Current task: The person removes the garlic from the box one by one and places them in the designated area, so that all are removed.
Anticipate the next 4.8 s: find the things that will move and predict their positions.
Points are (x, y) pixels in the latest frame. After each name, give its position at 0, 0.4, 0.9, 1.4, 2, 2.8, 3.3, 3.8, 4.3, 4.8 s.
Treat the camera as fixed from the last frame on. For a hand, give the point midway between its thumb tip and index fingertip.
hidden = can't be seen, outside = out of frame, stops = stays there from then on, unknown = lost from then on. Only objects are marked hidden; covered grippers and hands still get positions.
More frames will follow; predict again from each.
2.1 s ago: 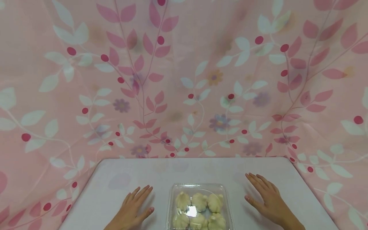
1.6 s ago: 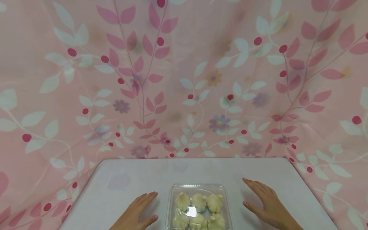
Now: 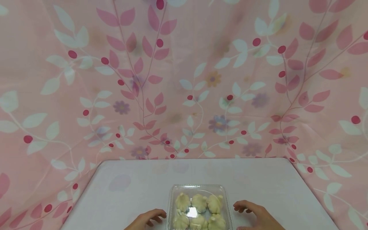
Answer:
clear plastic clamshell box: (199, 211) (199, 211) (199, 210) (199, 207) (199, 206) stops
left hand: (163, 225) (163, 225) (163, 224) (164, 220) (164, 217) (164, 217) (165, 217) (166, 216) (166, 216) (169, 218)
right hand: (236, 215) (234, 220) (233, 218) (233, 218) (232, 217) (232, 215) (232, 215) (230, 215) (228, 215) (227, 214)

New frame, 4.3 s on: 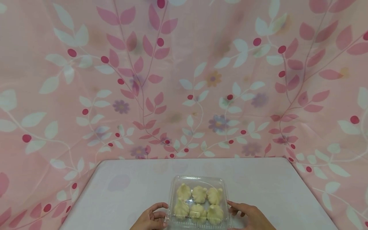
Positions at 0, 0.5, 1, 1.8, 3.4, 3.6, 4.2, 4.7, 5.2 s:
left hand: (166, 215) (169, 217) (168, 218) (168, 219) (166, 222) stops
right hand: (228, 214) (227, 214) (228, 213) (232, 211) (230, 185) (230, 183) (227, 182) (227, 183) (225, 185)

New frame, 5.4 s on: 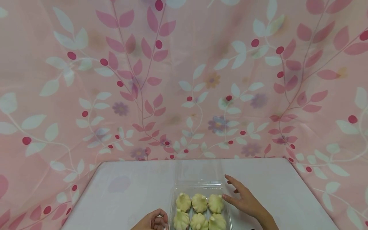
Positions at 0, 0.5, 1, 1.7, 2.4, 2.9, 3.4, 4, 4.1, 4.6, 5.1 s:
right hand: (224, 187) (223, 188) (224, 188) (225, 193) (222, 204) (220, 210) (218, 217) (217, 219) (217, 219) stops

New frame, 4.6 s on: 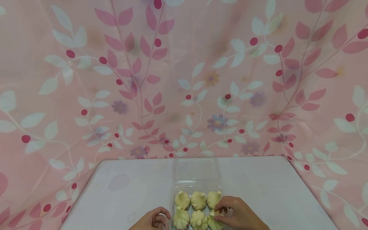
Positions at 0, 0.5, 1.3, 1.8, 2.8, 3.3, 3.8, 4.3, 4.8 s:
garlic bulb: (216, 220) (215, 221) (215, 220) (216, 218) (221, 207) (228, 198) (233, 193) (237, 190) (239, 190)
right hand: (215, 217) (213, 218) (213, 215) (216, 213) (224, 202) (232, 193) (238, 188) (241, 185) (242, 185)

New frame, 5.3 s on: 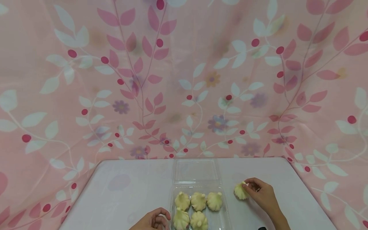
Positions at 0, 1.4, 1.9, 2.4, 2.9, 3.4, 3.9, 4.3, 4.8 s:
right hand: (244, 185) (237, 186) (231, 190) (224, 197) (218, 203) (212, 210) (206, 217) (204, 221) (202, 225)

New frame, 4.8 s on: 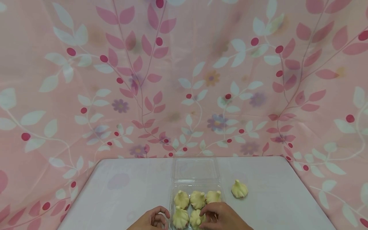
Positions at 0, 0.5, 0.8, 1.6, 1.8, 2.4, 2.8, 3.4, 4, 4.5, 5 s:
garlic bulb: (197, 220) (197, 220) (197, 220) (197, 220) (198, 219) (203, 216) (208, 210) (219, 201) (232, 194) (241, 188) (248, 186)
right hand: (201, 223) (199, 224) (197, 223) (198, 222) (199, 220) (204, 213) (210, 208) (223, 198) (236, 190) (246, 185) (253, 181)

